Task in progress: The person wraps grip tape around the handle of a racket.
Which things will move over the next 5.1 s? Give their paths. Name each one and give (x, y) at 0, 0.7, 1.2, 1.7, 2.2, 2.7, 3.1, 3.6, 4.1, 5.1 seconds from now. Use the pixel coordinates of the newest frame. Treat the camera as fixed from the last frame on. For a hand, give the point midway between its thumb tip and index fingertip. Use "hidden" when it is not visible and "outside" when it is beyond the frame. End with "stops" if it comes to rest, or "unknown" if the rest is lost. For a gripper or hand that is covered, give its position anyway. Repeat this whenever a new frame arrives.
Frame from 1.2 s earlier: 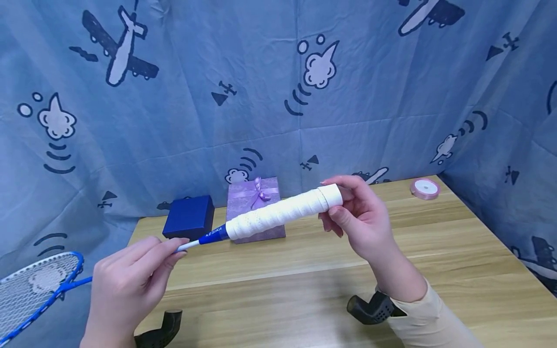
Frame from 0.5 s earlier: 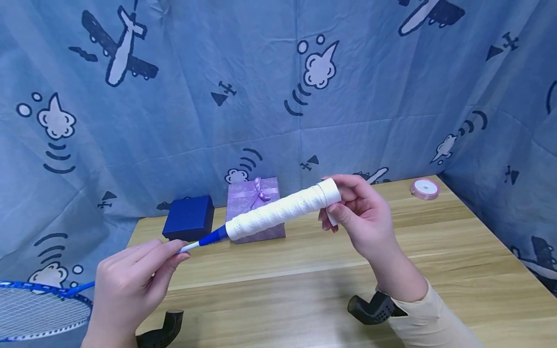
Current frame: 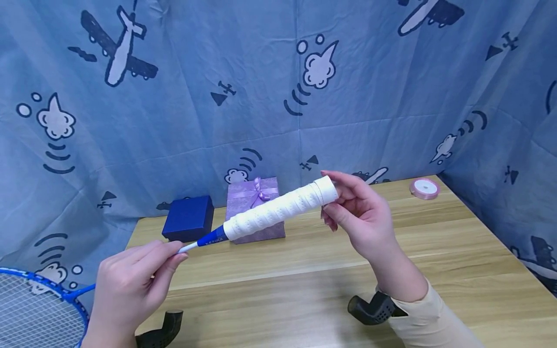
white grip tape: (283, 209) (280, 208) (271, 196) (270, 199) (276, 206) (279, 202) (281, 203) (282, 204) (283, 206) (288, 214)
left hand: (194, 253) (194, 254) (187, 245) (185, 248) (193, 254) (198, 247) (198, 246) (200, 249) (203, 250) (206, 258)

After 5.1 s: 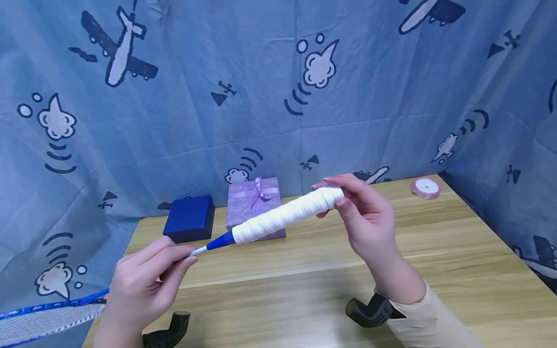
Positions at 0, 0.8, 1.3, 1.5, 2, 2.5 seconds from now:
blue and white badminton racket: (198, 251) (201, 251) (213, 251) (227, 255) (251, 259) hidden
white grip tape: (288, 215) (292, 215) (292, 227) (299, 237) (324, 243) hidden
left hand: (206, 259) (207, 259) (220, 258) (234, 259) (256, 262) unknown
right hand: (340, 189) (347, 183) (336, 208) (324, 231) (333, 242) unknown

